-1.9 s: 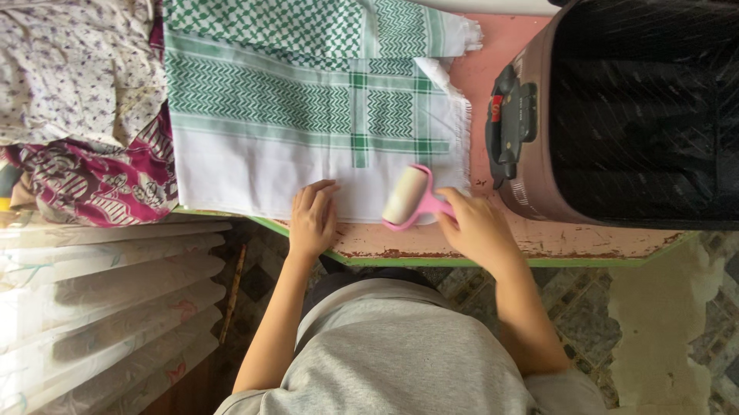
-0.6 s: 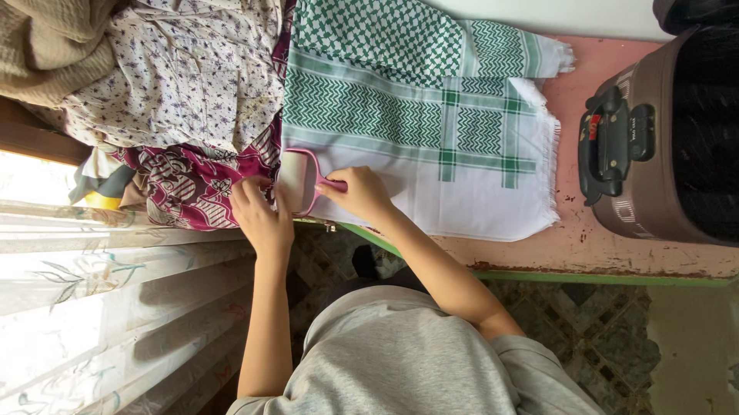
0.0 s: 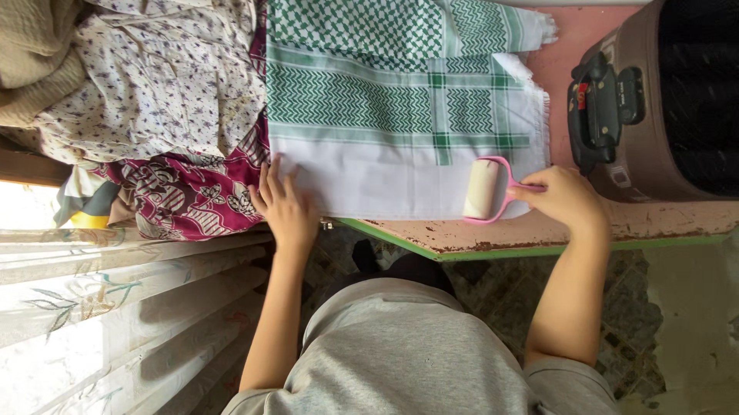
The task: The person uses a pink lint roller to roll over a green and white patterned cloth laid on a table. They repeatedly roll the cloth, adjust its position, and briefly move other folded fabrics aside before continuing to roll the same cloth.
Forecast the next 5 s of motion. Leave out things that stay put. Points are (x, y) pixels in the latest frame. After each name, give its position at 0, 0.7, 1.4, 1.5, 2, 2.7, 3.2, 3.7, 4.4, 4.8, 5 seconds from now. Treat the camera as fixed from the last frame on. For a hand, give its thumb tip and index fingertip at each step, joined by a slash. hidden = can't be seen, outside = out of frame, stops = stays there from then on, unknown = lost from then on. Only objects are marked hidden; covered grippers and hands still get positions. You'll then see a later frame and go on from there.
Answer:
pink lint roller: (491, 189) (434, 111) (489, 113) (493, 110) (521, 173) (535, 204) (527, 164) (501, 104) (464, 124) (447, 180) (442, 189)
left hand: (304, 190)/(301, 166) (391, 190)/(395, 156) (432, 176)/(435, 147) (433, 176)/(439, 147) (434, 175)/(439, 147) (435, 176)/(438, 147) (434, 178)/(436, 147) (430, 177)/(430, 146) (354, 179)/(351, 147) (349, 178)/(344, 144) (348, 177)/(343, 144)
right hand: (504, 194)/(514, 184) (430, 147)/(439, 116) (485, 142)/(494, 117) (489, 144)/(500, 115) (521, 187)/(525, 174) (540, 220)/(540, 202) (533, 187)/(524, 168) (495, 128)/(503, 105) (464, 145)/(467, 124) (457, 191)/(445, 180) (450, 196)/(439, 184)

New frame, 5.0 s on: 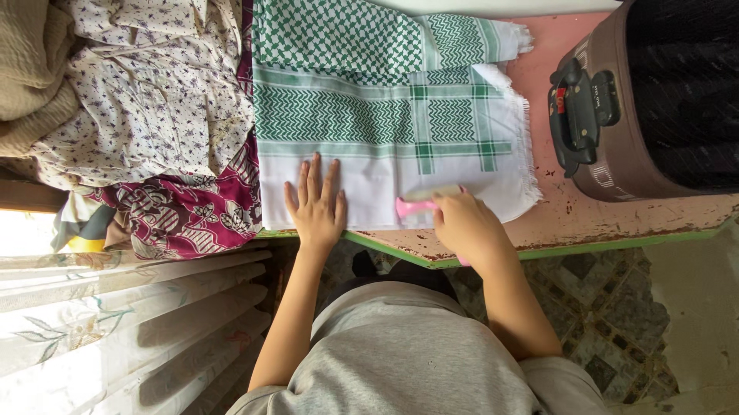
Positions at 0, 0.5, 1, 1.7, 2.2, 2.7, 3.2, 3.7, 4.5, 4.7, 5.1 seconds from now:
pink lint roller: (432, 201) (412, 157) (413, 116) (437, 162) (459, 203) (504, 108) (521, 164) (529, 193) (517, 155) (536, 206) (502, 196)
left hand: (341, 192)/(334, 160) (339, 195)/(333, 163) (338, 194)/(332, 163) (338, 194)/(332, 162) (354, 190)/(359, 169) (446, 198)/(439, 163) (448, 197)/(440, 162) (451, 200)/(444, 165) (450, 201)/(441, 168) (429, 202)/(425, 176) (299, 191)/(265, 187)
right hand: (439, 207)/(429, 195) (414, 172)/(417, 159) (409, 131)/(414, 120) (435, 178)/(441, 165) (465, 216)/(464, 197) (497, 137)/(505, 113) (521, 184)/(526, 164) (536, 212)/(534, 188) (520, 185)/(521, 161) (560, 230)/(564, 195) (525, 199)/(532, 197)

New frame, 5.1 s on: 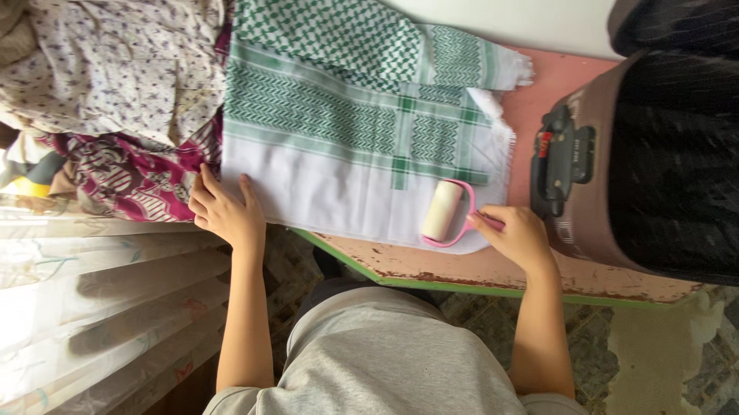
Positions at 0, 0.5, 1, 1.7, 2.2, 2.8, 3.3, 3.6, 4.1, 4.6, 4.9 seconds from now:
pink lint roller: (449, 213) (255, 187) (391, 204) (369, 120) (363, 216) (401, 158) (456, 138) (460, 171) (494, 143) (482, 235) (485, 157)
left hand: (244, 178)/(209, 168) (218, 182)/(211, 188) (276, 201)/(273, 192) (318, 185)/(321, 158) (316, 182)/(321, 153) (319, 184)/(324, 160) (390, 201)/(392, 165) stops
right hand: (469, 220)/(479, 219) (272, 190)/(287, 192) (405, 210)/(413, 210) (366, 146)/(378, 126) (369, 227)/(374, 221) (404, 173)/(411, 168) (452, 155)/(458, 151) (461, 190)/(469, 177) (488, 167)/(498, 155) (490, 250)/(491, 243) (487, 177)/(491, 167)

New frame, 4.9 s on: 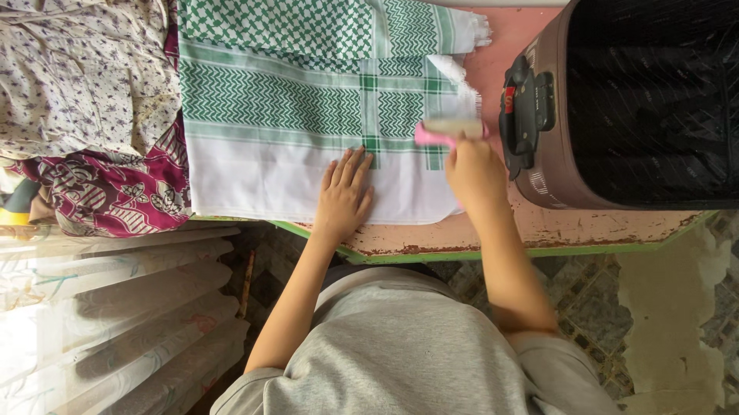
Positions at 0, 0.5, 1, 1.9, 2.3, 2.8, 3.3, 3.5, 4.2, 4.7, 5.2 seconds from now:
pink lint roller: (453, 133) (420, 203) (402, 80) (350, 76) (344, 196) (333, 89) (338, 161) (337, 93) (389, 204) (355, 181) (421, 196)
left hand: (370, 190)/(367, 154) (349, 191)/(349, 160) (211, 167)/(182, 160) (187, 171)/(184, 191) (187, 170)/(185, 191) (182, 170)/(187, 187) (185, 170)/(186, 191) (184, 171)/(180, 183) (304, 199)/(308, 184) (349, 188)/(340, 158) (365, 190)/(360, 159)
right hand: (457, 152)/(461, 142) (427, 213)/(431, 209) (400, 100)/(407, 101) (349, 94)/(355, 81) (349, 203)/(355, 194) (330, 109)/(338, 92) (340, 177)/(347, 171) (334, 116)/(345, 103) (404, 210)/(417, 205) (368, 184)/(381, 180) (429, 197)/(447, 199)

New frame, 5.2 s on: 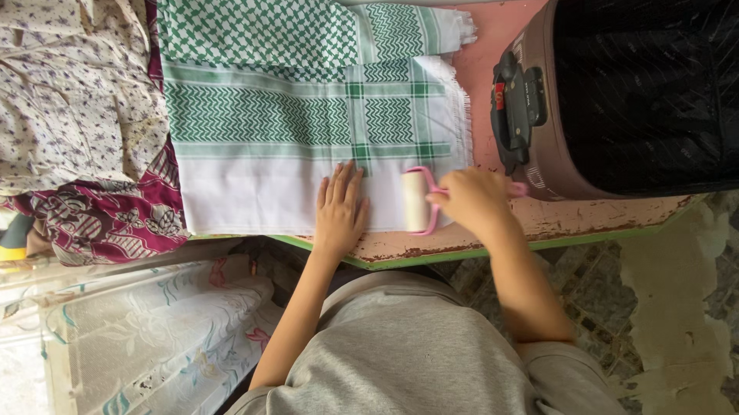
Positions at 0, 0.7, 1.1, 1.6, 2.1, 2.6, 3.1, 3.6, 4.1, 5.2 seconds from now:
pink lint roller: (421, 201) (465, 215) (440, 149) (444, 201) (431, 95) (416, 195) (377, 134) (349, 125) (341, 216) (321, 131)
left hand: (365, 199)/(358, 169) (407, 215)/(384, 178) (415, 219)/(385, 174) (417, 227)/(379, 170) (419, 223)/(381, 178) (294, 192)/(288, 170) (281, 186)/(270, 159) (279, 187)/(267, 157) (191, 195)/(168, 181) (209, 213)/(198, 212)
right hand: (430, 201)/(448, 202) (483, 231)/(491, 217) (439, 175)/(445, 159) (448, 219)/(450, 208) (423, 133)/(435, 102) (431, 217)/(413, 205) (380, 156)/(382, 137) (354, 143)/(358, 135) (345, 221)/(349, 210) (322, 164)/(324, 143)

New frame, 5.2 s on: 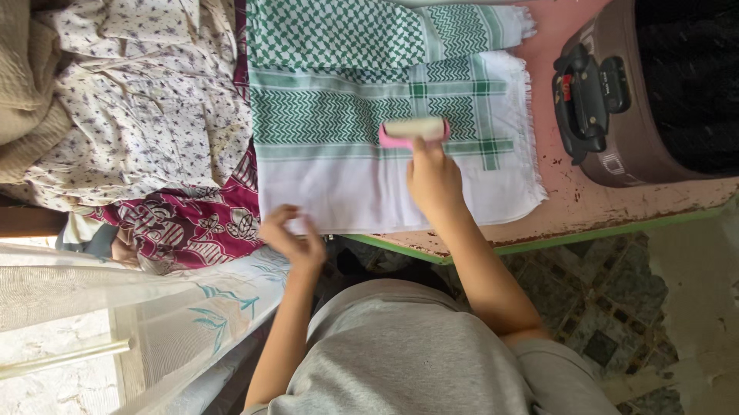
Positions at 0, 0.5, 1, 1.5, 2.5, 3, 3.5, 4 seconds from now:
pink lint roller: (415, 133) (448, 231) (481, 202) (469, 198) (465, 95) (482, 206) (495, 121) (522, 139)
left hand: (304, 213)/(295, 212) (367, 210)/(375, 194) (428, 206)/(424, 178) (431, 206)/(434, 181) (441, 204)/(421, 173) stops
right hand: (414, 165)/(416, 144) (454, 242)/(450, 236) (507, 217)/(491, 206) (498, 211)/(485, 200) (463, 125)/(469, 100) (486, 214)/(486, 206) (494, 145)/(500, 119) (526, 156)/(526, 145)

